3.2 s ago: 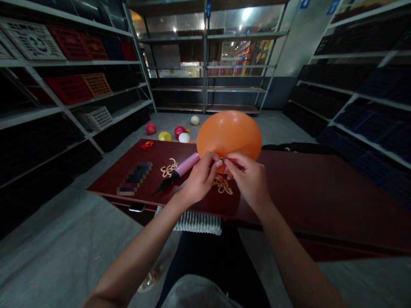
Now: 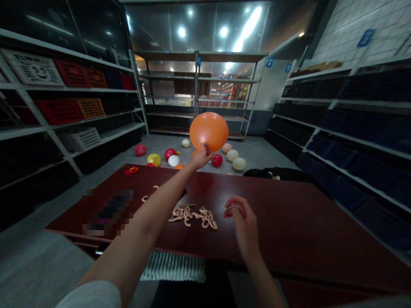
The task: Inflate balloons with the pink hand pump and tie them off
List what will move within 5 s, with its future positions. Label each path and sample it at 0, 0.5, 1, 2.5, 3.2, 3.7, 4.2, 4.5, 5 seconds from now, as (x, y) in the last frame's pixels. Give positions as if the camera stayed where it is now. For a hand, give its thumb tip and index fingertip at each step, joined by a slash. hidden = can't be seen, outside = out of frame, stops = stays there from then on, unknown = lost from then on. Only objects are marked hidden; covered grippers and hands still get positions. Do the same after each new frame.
pink hand pump: (160, 205) (160, 205) (160, 205) (196, 187) (207, 197) (204, 204) (204, 202) (207, 202) (200, 207)
red balloon with gold print: (132, 170) (132, 170) (132, 170) (155, 166) (181, 176) (177, 174) (179, 176) (180, 175) (169, 183)
right hand: (232, 203)/(230, 203) (231, 214)/(228, 217) (204, 211)/(202, 213) (207, 196)/(209, 185) (213, 195)/(208, 199) (209, 200)/(206, 207) (209, 199)/(206, 206) (211, 198)/(206, 204) (206, 204)/(204, 209)

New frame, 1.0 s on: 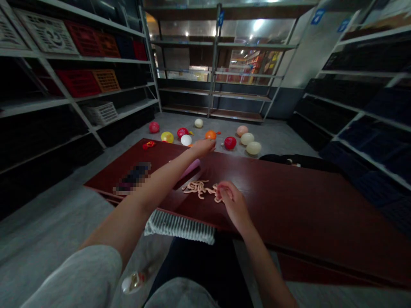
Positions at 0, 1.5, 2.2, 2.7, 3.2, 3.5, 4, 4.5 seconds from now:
pink hand pump: (191, 168) (219, 167) (228, 178) (225, 185) (225, 183) (227, 183) (221, 187) (221, 180)
red balloon with gold print: (149, 145) (170, 141) (196, 153) (193, 151) (194, 152) (196, 151) (185, 158) (166, 150)
left hand: (214, 149)/(213, 146) (169, 137)/(172, 139) (196, 154)/(200, 150) (193, 150)/(196, 148) (200, 151)/(202, 150) (204, 152)/(209, 152) (200, 150)/(205, 150) (182, 145)/(184, 140)
right hand: (219, 187)/(217, 189) (221, 174)/(223, 165) (227, 174)/(221, 177) (223, 178)/(219, 184) (223, 177)/(219, 184) (225, 176)/(219, 182) (220, 182)/(217, 186) (223, 188)/(221, 177)

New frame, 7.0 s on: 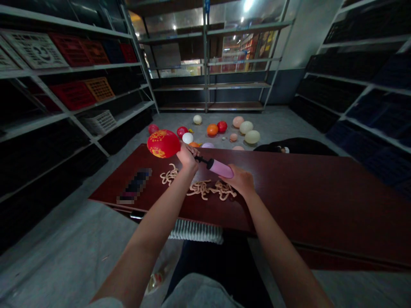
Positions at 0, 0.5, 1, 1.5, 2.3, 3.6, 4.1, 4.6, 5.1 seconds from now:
pink hand pump: (219, 168) (219, 167) (228, 164) (218, 168) (225, 165) (223, 168) (218, 169) (228, 168) (221, 169)
red balloon with gold print: (163, 144) (130, 114) (188, 128) (139, 124) (180, 134) (170, 147) (122, 122) (165, 144) (161, 149)
left hand: (185, 140)/(187, 151) (157, 113)/(166, 133) (209, 131)/(212, 146) (166, 128)/(167, 136) (201, 135)/(204, 147) (194, 140)/(201, 152) (156, 129)/(160, 138) (190, 141)/(200, 153) (186, 147)/(190, 157)
right hand: (220, 176)/(226, 170) (223, 177)/(227, 168) (227, 172)/(232, 166) (221, 179)/(225, 170) (223, 173)/(229, 167) (225, 175)/(231, 169) (222, 177)/(229, 170) (227, 172)/(234, 167) (224, 175)/(229, 170)

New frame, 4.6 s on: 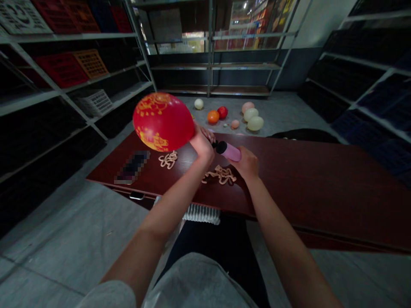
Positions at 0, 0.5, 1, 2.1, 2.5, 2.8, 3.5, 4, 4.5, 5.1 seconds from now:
pink hand pump: (229, 151) (222, 153) (221, 151) (218, 155) (227, 150) (233, 148) (224, 153) (231, 149) (229, 151) (224, 152)
red balloon with gold print: (163, 122) (158, 129) (103, 98) (127, 123) (120, 104) (179, 109) (129, 121) (149, 98) (173, 121) (115, 104)
left hand: (190, 120)/(201, 135) (186, 128)/(190, 139) (148, 99)/(160, 120) (162, 124)/(165, 134) (167, 98)/(177, 120) (209, 112)/(213, 127) (167, 122)/(168, 130) (189, 108)/(194, 123) (202, 128)/(204, 137) (160, 110)/(165, 123)
right hand: (228, 156)/(235, 151) (224, 160)/(230, 155) (223, 159)/(230, 155) (222, 161)/(229, 157) (225, 158)/(233, 153) (228, 155)/(237, 152) (231, 157)/(236, 152) (231, 157)/(238, 153) (233, 157)/(238, 155) (228, 159)/(234, 155)

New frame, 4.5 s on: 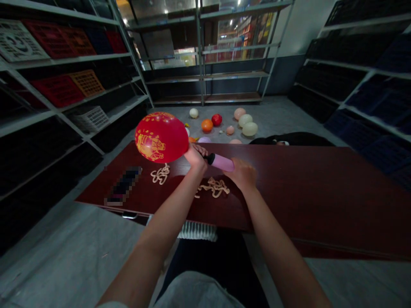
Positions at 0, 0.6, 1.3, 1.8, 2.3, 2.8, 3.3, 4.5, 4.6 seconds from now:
pink hand pump: (221, 162) (215, 164) (230, 157) (214, 166) (222, 161) (220, 162) (211, 166) (215, 165) (215, 164)
red balloon with gold print: (162, 137) (100, 127) (167, 120) (122, 142) (103, 122) (161, 133) (90, 134) (131, 148) (111, 157)
left hand: (192, 141)/(194, 150) (147, 128)/(152, 141) (204, 127)/(208, 141) (164, 140)/(163, 148) (167, 112)/(177, 137) (192, 137)/(193, 148) (143, 129)/(146, 142) (171, 144)/(178, 157) (157, 144)/(165, 157)
right hand: (226, 168)/(231, 165) (220, 170)/(227, 166) (226, 164)/(233, 158) (219, 171)/(225, 167) (222, 168)/(229, 163) (221, 167)/(228, 164) (216, 172)/(220, 166) (222, 169)/(223, 158) (223, 169)/(224, 158)

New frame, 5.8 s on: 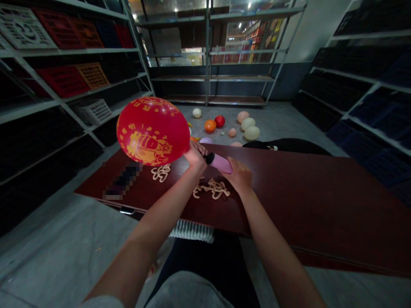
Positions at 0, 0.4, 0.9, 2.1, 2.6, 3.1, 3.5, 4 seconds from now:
pink hand pump: (220, 163) (214, 167) (222, 161) (218, 163) (229, 158) (214, 165) (216, 164) (227, 160)
red balloon with gold print: (146, 135) (107, 137) (122, 105) (84, 81) (175, 106) (134, 134) (97, 117) (165, 118)

